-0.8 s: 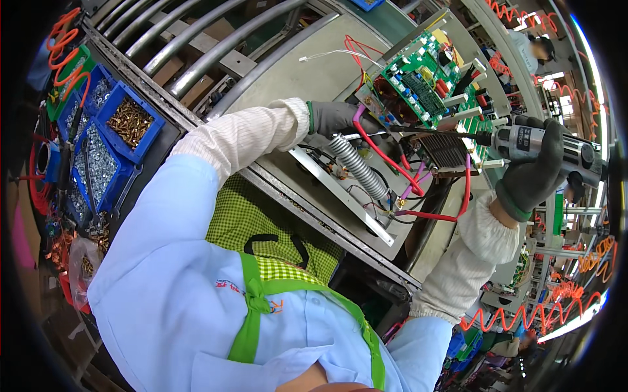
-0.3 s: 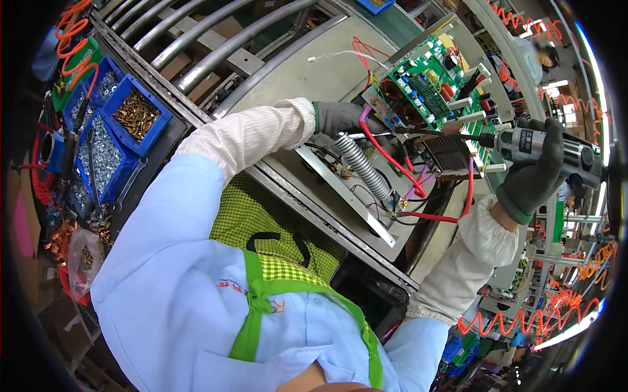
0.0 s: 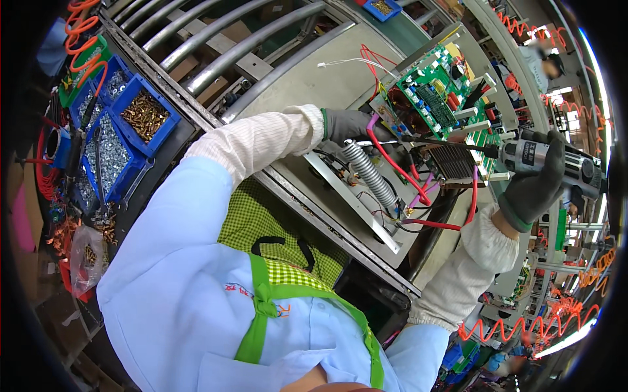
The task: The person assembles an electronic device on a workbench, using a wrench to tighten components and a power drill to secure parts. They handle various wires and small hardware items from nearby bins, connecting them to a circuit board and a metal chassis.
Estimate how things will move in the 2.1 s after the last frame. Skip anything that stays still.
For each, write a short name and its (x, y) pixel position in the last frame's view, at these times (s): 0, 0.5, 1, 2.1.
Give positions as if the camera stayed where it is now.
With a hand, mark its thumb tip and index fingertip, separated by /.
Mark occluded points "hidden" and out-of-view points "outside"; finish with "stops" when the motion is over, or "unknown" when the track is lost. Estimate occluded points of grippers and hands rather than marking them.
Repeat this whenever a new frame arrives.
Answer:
silver and black power screwdriver: (542, 160) (549, 171) (557, 196) (543, 215)
left hand: (372, 154)/(387, 150) (388, 139)/(389, 144) (345, 147)/(344, 146) (327, 162)/(330, 158)
right hand: (556, 143)/(550, 129) (559, 154)/(562, 131) (546, 156)/(570, 153) (546, 198)/(560, 196)

